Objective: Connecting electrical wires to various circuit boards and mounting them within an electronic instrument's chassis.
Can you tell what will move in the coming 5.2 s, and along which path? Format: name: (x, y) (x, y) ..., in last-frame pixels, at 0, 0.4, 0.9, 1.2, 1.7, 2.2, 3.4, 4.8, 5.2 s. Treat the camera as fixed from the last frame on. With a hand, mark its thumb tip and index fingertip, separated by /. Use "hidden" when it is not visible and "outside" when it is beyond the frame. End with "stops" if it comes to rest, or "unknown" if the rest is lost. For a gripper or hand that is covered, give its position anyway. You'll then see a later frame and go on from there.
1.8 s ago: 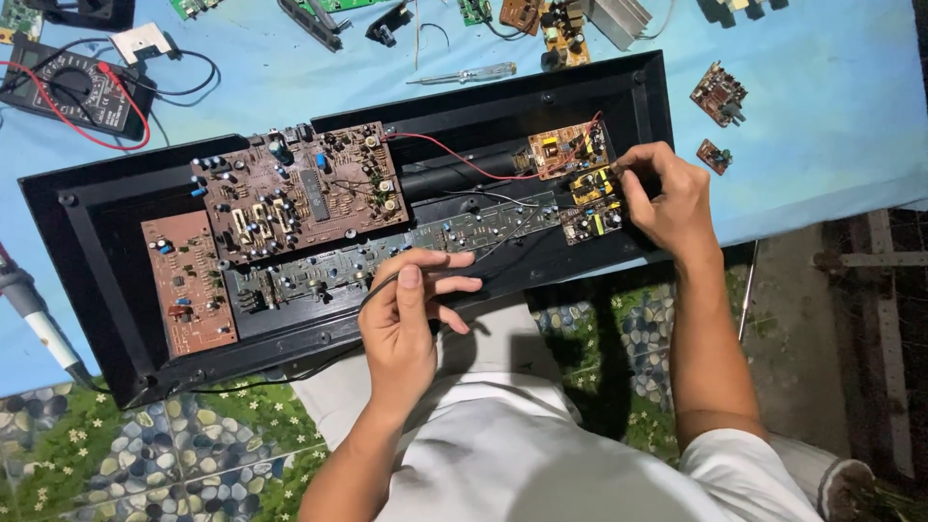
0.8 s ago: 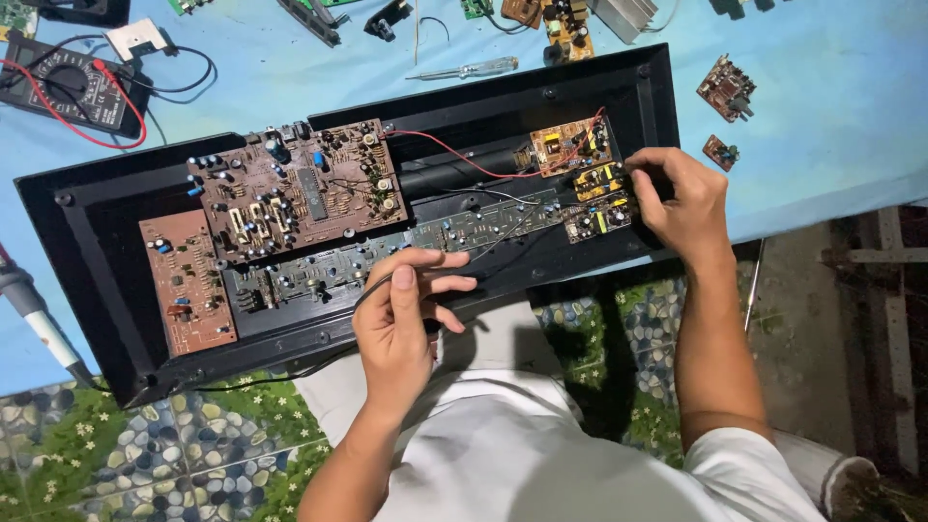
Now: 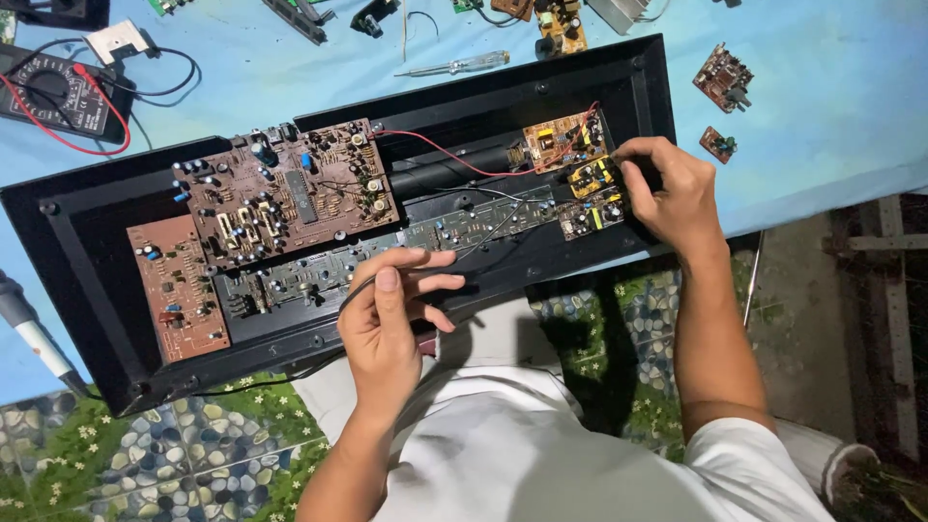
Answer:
thin black wire: (476, 248) (475, 248) (473, 249) (474, 250) (478, 248) (476, 248) (472, 250) (466, 248) (468, 223)
left hand: (377, 268)/(419, 257) (372, 271)/(417, 257) (369, 273)/(413, 261) (371, 276)/(414, 261) (375, 275)/(416, 261) (373, 277)/(414, 262) (371, 278)/(413, 261) (362, 270)/(405, 255) (364, 263)/(397, 237)
right hand: (627, 157)/(622, 154) (622, 159)/(620, 154) (616, 161)/(616, 155) (615, 161)/(614, 157) (614, 162)/(614, 157) (617, 161)/(614, 157) (613, 163)/(610, 157) (607, 175)/(598, 151) (606, 169)/(597, 139)

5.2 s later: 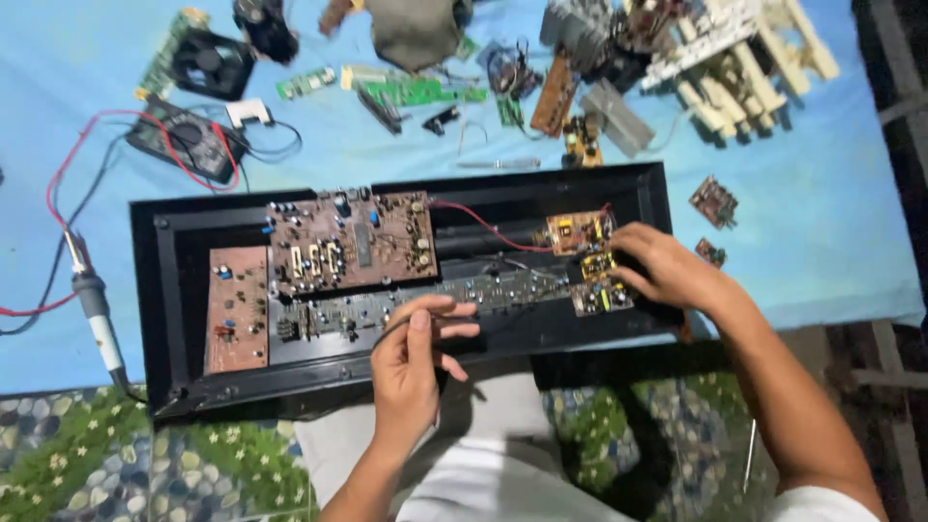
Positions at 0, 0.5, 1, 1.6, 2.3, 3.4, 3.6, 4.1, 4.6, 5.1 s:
thin black wire: (500, 300) (506, 297) (492, 286) (490, 300) (430, 324) (470, 314) (470, 309) (460, 307) (453, 310) (447, 316)
left hand: (422, 316)/(448, 300) (418, 318)/(449, 300) (412, 320)/(444, 301) (432, 299)/(469, 309) (425, 317)/(436, 335) (345, 285)/(337, 255) (355, 289)/(344, 250) (375, 288)/(368, 254) (380, 282)/(371, 252) (386, 276)/(375, 253)
right hand: (617, 272)/(610, 247) (616, 264)/(611, 237) (613, 261)/(610, 239) (566, 321)/(558, 295) (404, 305)/(396, 302) (437, 238)/(429, 230) (438, 241)/(431, 234) (429, 238)/(426, 231) (431, 238)/(428, 229) (433, 250)/(425, 241)

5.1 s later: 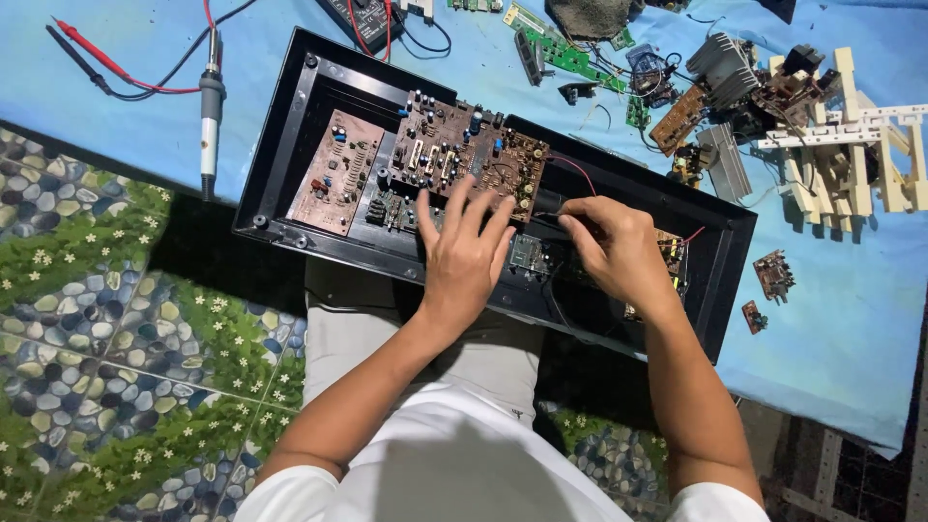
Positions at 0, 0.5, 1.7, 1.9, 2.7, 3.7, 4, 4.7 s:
thin black wire: (551, 287) (549, 304) (561, 321) (549, 321) (563, 283) (708, 254) (781, 232) (901, 195)
left hand: (512, 228)/(514, 203) (533, 233)/(536, 227) (531, 276)/(548, 272) (511, 266)/(527, 262) (426, 245)/(443, 236) (378, 237)/(386, 222) (373, 241)/(380, 224) (395, 269)/(399, 249)
right hand: (568, 224)/(563, 214) (566, 248)/(559, 235) (560, 338)/(560, 308) (558, 346)/(551, 339) (639, 303)/(638, 295) (711, 277)/(716, 264) (800, 156)/(802, 147) (870, 233)/(867, 231)

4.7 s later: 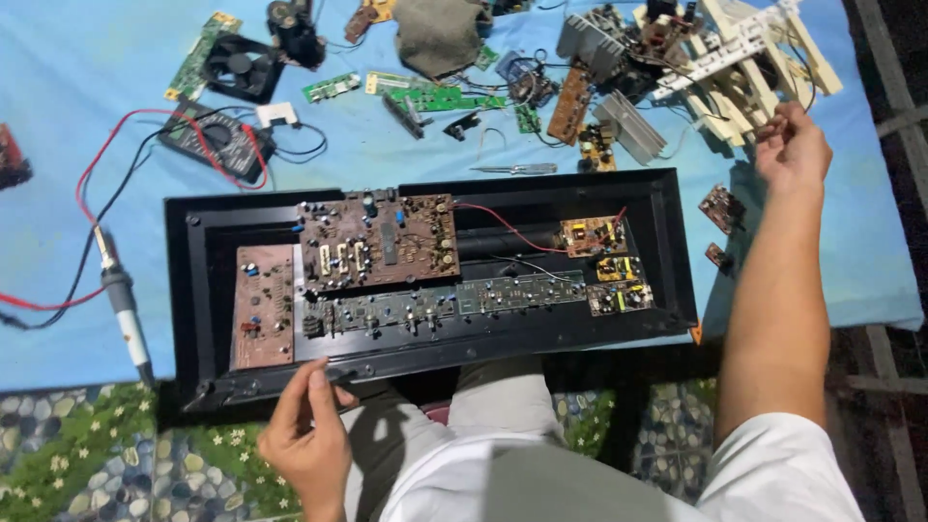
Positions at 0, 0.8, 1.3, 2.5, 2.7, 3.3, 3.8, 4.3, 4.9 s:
thin black wire: (795, 65) (875, 180) (839, 196) stops
thin black wire: hidden hidden hidden (545, 19) (538, 32) (503, 90) (455, 172) (448, 277) (465, 400)
left hand: (323, 378)/(319, 358) (357, 382)/(360, 365) (359, 383)/(361, 366) (348, 393)/(347, 373) (350, 394)/(350, 373) (348, 400)/(349, 379) (365, 335)/(360, 280) (376, 313)/(345, 280) (405, 366)/(423, 437)
right hand: (792, 106)/(788, 105) (885, 244)/(878, 245) (815, 262)/(834, 292) (622, 34)/(622, 36) outside/(688, 8) outside (596, 150)/(604, 138) (546, 259)/(539, 255) (504, 380)/(491, 379)

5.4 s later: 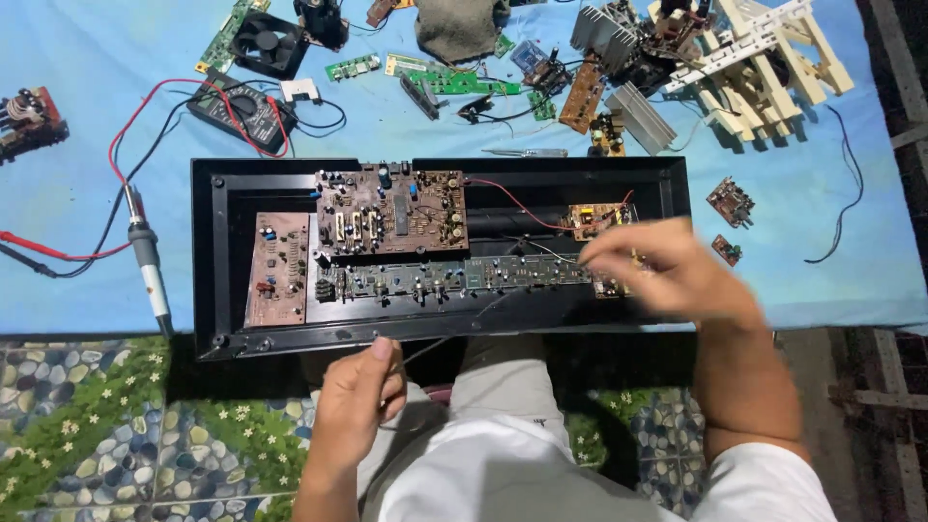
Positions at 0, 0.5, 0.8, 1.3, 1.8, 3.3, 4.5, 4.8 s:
thin black wire: (471, 319) (768, 214) (851, 184) (862, 199) stops
long black wire: hidden hidden hidden hidden (578, 56) (659, 247) (428, 427) (441, 435)
left hand: (381, 342)/(398, 385) (350, 347)/(376, 395) (365, 342)/(388, 391) (384, 341)/(406, 391) (357, 350)/(380, 398) (465, 279)/(473, 260) (322, 391)/(332, 406) (340, 406)/(346, 420)
right hand: (602, 272)/(587, 262) outside/(927, 142) (839, 213)/(861, 234) (634, 81)/(638, 59) (594, 33)/(590, 33) (622, 180)/(615, 184) (490, 433)/(482, 443) (510, 429)/(505, 434)

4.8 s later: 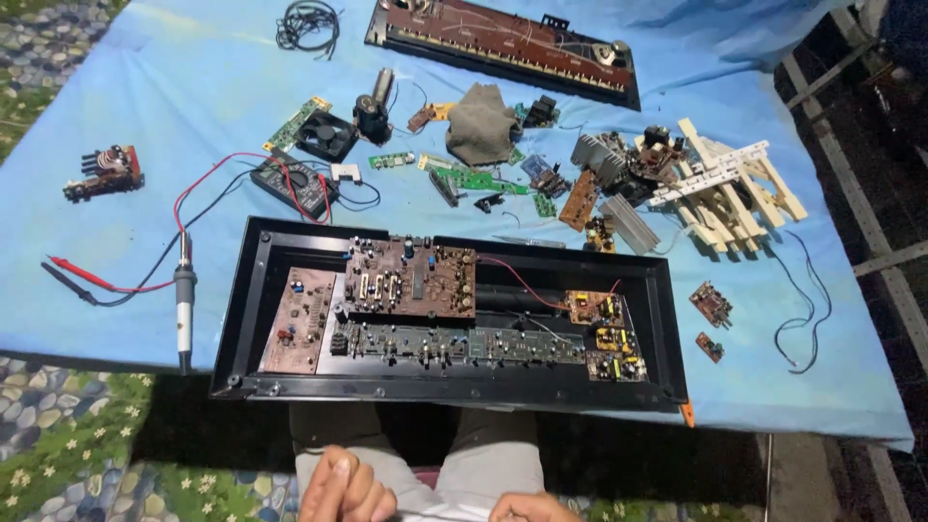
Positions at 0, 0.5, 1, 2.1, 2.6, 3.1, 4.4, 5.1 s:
long black wire: (435, 516) (445, 498) (453, 481) hidden hidden (474, 504) (417, 488) (524, 436)
left hand: (341, 467)/(346, 481) (425, 450)/(434, 451) (433, 448)/(438, 406) unknown
right hand: outside (466, 493)/(456, 473) (464, 486)/(456, 477) unknown

